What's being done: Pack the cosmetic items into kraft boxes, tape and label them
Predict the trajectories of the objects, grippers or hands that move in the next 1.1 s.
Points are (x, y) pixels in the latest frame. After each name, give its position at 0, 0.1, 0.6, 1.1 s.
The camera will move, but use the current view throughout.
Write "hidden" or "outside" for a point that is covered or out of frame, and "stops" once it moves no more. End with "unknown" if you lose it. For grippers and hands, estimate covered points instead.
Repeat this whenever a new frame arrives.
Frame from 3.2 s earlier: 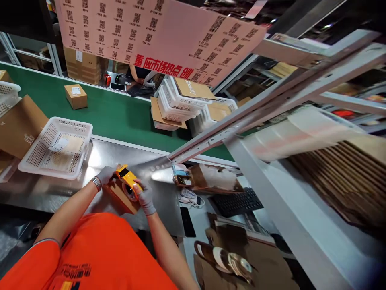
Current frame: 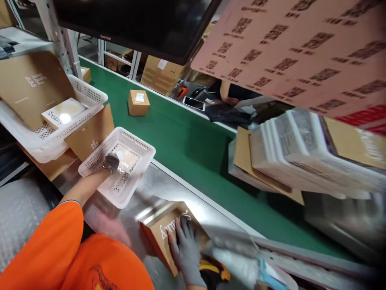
small kraft box with white lettering: (171, 234) (172, 234) (177, 239) (184, 245)
white shipping label: hidden hidden (167, 260) (195, 284)

